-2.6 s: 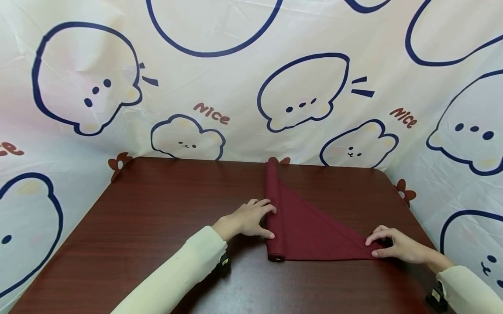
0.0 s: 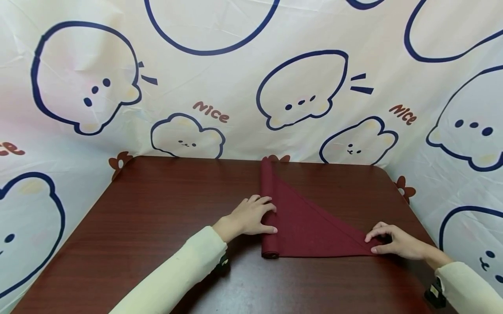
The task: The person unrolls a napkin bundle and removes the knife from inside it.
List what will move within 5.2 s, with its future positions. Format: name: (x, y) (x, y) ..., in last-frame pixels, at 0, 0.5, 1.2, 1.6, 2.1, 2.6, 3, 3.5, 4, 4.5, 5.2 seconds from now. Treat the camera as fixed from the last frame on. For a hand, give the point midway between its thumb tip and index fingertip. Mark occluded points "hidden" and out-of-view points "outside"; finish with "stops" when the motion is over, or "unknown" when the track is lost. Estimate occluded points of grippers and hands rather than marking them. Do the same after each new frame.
dark red cloth napkin: (299, 224) (298, 224) (294, 223) (294, 223) (294, 223) (293, 223) (292, 223) (290, 222) (288, 222) (286, 222) (284, 222)
left hand: (271, 220) (266, 219) (257, 221) (257, 221) (261, 219) (271, 226) (265, 227) (257, 225) (248, 224) (243, 223) unknown

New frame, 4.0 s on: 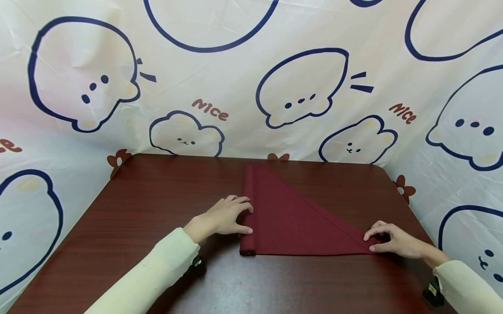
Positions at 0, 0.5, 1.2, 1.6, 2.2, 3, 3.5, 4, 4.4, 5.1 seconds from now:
dark red cloth napkin: (287, 221) (285, 221) (283, 220) (283, 221) (283, 221) (281, 221) (280, 221) (278, 221) stops

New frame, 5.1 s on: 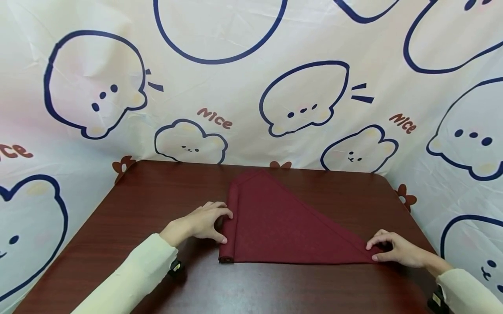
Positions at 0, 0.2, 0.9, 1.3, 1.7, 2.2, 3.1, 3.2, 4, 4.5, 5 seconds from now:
left hand: (225, 229) (224, 230) (235, 227) (233, 230) (231, 230) (228, 229) (224, 228) stops

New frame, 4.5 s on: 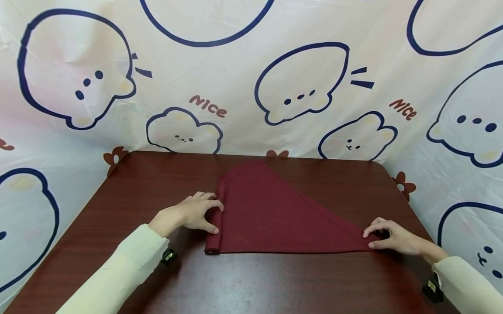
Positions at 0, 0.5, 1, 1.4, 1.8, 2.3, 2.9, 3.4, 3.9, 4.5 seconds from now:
left hand: (216, 222) (218, 221) (216, 222) (210, 220) (200, 221) stops

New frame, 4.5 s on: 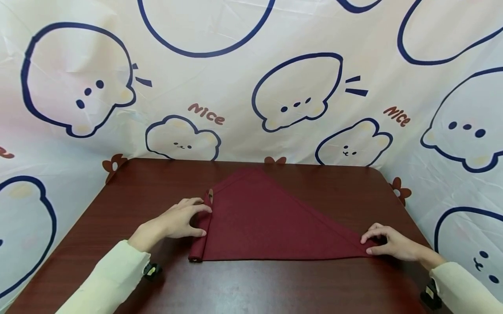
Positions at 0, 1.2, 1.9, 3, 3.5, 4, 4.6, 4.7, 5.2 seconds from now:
gold table knife: (211, 194) (208, 196) (199, 199) stops
left hand: (204, 223) (203, 228) (192, 227) (190, 226) (190, 227) (190, 227) (191, 226) (191, 226) (199, 227)

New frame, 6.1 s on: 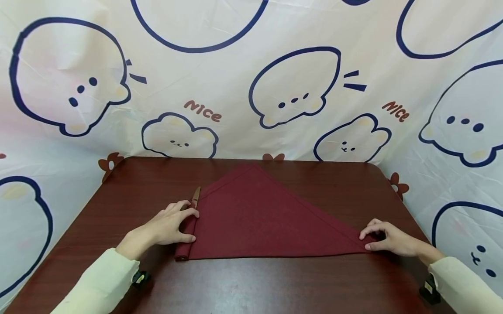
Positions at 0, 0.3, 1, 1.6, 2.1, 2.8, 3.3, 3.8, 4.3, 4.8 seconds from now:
gold table knife: (196, 198) (196, 198) (194, 199) (187, 203) stops
left hand: (193, 229) (192, 229) (188, 228) (178, 228) (178, 229) (178, 229) (177, 229) (178, 228) (179, 227) (183, 232)

